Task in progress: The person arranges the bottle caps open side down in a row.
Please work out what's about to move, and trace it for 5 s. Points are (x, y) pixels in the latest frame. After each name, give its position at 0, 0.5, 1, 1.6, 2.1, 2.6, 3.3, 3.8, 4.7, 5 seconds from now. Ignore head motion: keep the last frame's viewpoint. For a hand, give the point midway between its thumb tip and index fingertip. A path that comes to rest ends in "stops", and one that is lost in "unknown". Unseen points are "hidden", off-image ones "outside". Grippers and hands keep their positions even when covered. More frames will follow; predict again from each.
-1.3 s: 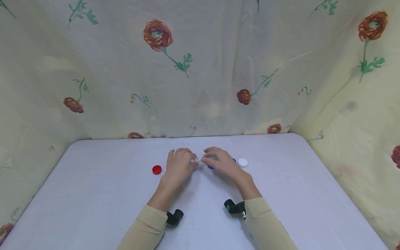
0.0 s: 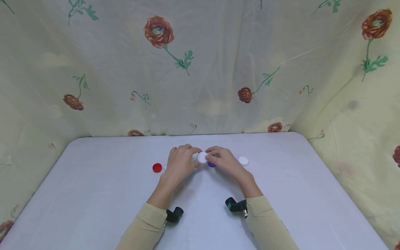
left hand: (206, 156) (205, 158) (204, 159) (203, 161) (203, 161) (199, 161) (194, 162) (192, 162) (195, 159) (195, 158)
right hand: (210, 156) (210, 157) (209, 158) (210, 159) (209, 160) (205, 159) (199, 161) (196, 162) stops

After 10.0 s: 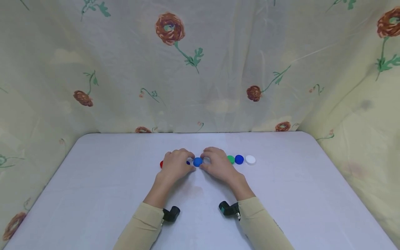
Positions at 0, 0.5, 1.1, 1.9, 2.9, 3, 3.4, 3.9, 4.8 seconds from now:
left hand: (200, 160) (196, 161) (189, 161) (192, 160) (191, 156) stops
right hand: (205, 159) (201, 158) (193, 160) (193, 159) (194, 155) stops

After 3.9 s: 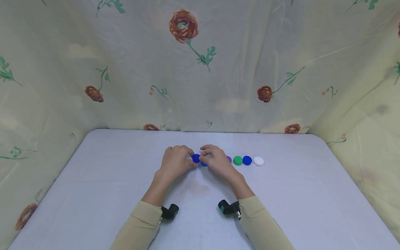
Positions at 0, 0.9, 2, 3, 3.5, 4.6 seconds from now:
left hand: (201, 157) (201, 155) (199, 157) (198, 159) (198, 160) (190, 160)
right hand: (205, 156) (205, 154) (202, 156) (202, 158) (202, 158) (195, 158)

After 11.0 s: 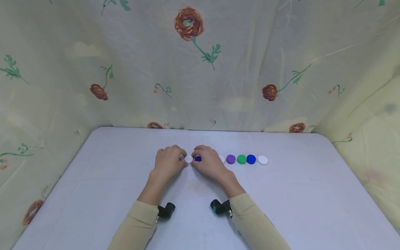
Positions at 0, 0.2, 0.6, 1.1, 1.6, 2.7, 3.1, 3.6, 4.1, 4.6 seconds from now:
left hand: (192, 158) (190, 157) (187, 157) (181, 158) (179, 158) (183, 154) (183, 154) (184, 154) (184, 155) (185, 150)
right hand: (197, 157) (197, 157) (193, 156) (188, 156) (187, 157) (186, 154) (186, 153) (188, 151) stops

